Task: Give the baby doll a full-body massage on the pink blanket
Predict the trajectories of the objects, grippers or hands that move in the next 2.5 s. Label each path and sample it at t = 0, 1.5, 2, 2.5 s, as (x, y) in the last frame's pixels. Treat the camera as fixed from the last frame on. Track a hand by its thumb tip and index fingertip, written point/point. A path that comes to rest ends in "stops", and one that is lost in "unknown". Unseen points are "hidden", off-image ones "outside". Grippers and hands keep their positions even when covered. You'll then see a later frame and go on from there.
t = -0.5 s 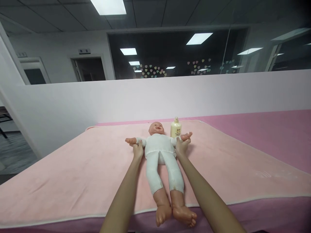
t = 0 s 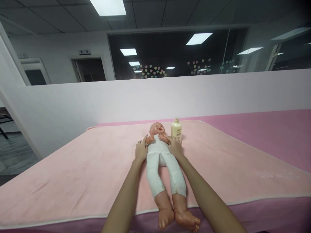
left hand: (147, 146)/(146, 136) (144, 144)/(136, 136) (138, 146)/(133, 142) (125, 145)/(122, 147)
right hand: (172, 144)/(166, 134) (174, 141)/(183, 137) (178, 141)/(184, 137) (193, 140)/(196, 140)

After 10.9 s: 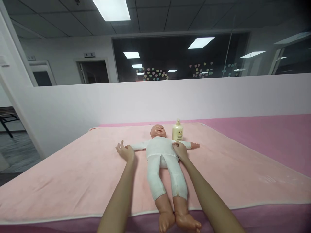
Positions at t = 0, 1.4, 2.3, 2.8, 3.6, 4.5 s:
left hand: (128, 147)/(123, 142) (146, 149)/(150, 146) stops

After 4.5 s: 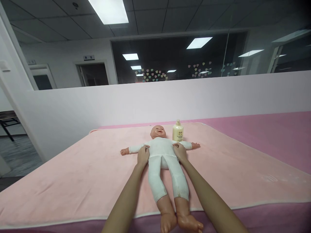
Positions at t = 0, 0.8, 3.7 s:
left hand: (147, 149)/(150, 147) (147, 149)/(150, 147) (142, 142)/(137, 135)
right hand: (175, 147)/(173, 145) (175, 147)/(173, 146) (180, 139)/(184, 132)

